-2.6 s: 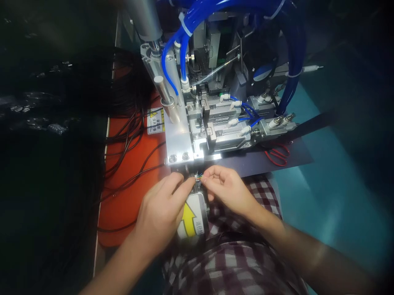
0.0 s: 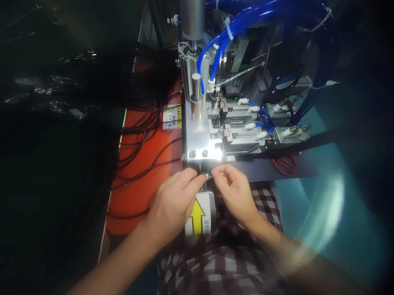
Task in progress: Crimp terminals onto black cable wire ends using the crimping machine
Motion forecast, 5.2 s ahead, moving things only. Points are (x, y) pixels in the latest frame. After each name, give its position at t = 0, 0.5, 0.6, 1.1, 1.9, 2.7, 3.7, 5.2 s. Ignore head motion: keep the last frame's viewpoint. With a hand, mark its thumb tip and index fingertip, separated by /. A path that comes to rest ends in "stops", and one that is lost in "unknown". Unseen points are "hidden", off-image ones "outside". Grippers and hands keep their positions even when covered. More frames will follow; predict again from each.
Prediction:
right hand: (213, 171)/(212, 178) (214, 171)/(215, 180) (213, 174)/(215, 182) (212, 177)/(214, 179) stops

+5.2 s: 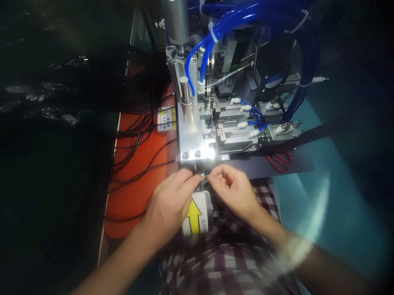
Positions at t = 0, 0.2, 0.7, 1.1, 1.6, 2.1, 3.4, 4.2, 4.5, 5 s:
right hand: (209, 177)/(211, 182) (210, 178)/(211, 183) (212, 175)/(212, 179) (212, 175)/(211, 181) (210, 172)/(208, 178) (213, 179)/(209, 175) (210, 179)/(210, 181) (214, 176)/(209, 173) (210, 177)/(209, 178) (211, 176)/(210, 181)

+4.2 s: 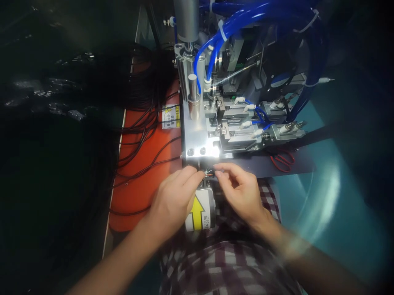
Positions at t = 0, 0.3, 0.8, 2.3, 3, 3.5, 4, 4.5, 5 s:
black cable with stripped wire ends: (133, 213) (133, 213) (134, 212) (134, 212) (134, 212) (134, 214) (132, 214) (128, 221) (127, 222)
right hand: (218, 174)/(213, 171) (214, 174)/(212, 176) (214, 173)/(214, 178) (213, 173)/(212, 177) (212, 171)/(212, 177) (215, 170)/(213, 175) (209, 170)/(210, 176) (214, 166)/(215, 179) (212, 170)/(214, 181)

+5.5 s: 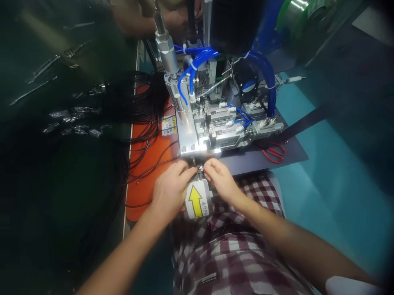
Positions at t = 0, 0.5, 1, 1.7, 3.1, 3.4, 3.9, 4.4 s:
black cable with stripped wire ends: (140, 206) (139, 206) (149, 182) (148, 178) (154, 159) stops
black cable with stripped wire ends: hidden hidden hidden hidden (104, 208) (101, 209) (133, 205) (118, 214)
left hand: (184, 176)/(195, 172) (188, 174)/(198, 171) (166, 184)/(176, 181) (158, 190)/(176, 175) (100, 226)/(109, 227) (99, 220)/(103, 218) (133, 198)/(133, 194) (119, 216)/(118, 194)

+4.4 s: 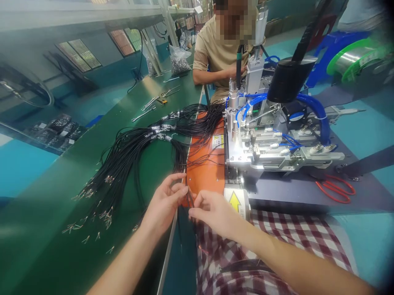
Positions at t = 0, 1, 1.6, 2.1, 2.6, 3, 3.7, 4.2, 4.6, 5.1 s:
black cable with stripped wire ends: (187, 187) (200, 180) (198, 179) (199, 178) (201, 175) (201, 177) (200, 177) (201, 175) stops
left hand: (190, 187)/(186, 176) (224, 205)/(235, 198) (240, 191)/(241, 192) (243, 186)/(243, 190) (244, 184)/(244, 186) (242, 179)/(241, 189) (243, 180)/(240, 186) (242, 180)/(240, 187) stops
right hand: (190, 210)/(197, 210) (247, 200)/(240, 202) (245, 180)/(251, 188) (250, 178)/(251, 185) (248, 178)/(246, 178) (245, 177)/(247, 181) (242, 185)/(246, 192) (247, 177)/(249, 183) (246, 183)/(248, 190) (247, 182)/(247, 191)

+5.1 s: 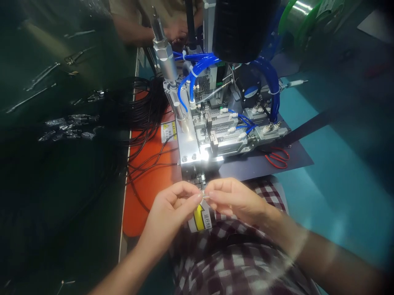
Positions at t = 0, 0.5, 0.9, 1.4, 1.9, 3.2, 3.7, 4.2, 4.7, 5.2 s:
right hand: (206, 195)/(208, 203) (205, 192)/(210, 202) (205, 189)/(212, 199) (208, 195)/(211, 198) (209, 191)/(211, 195) (205, 191)/(207, 194) stops

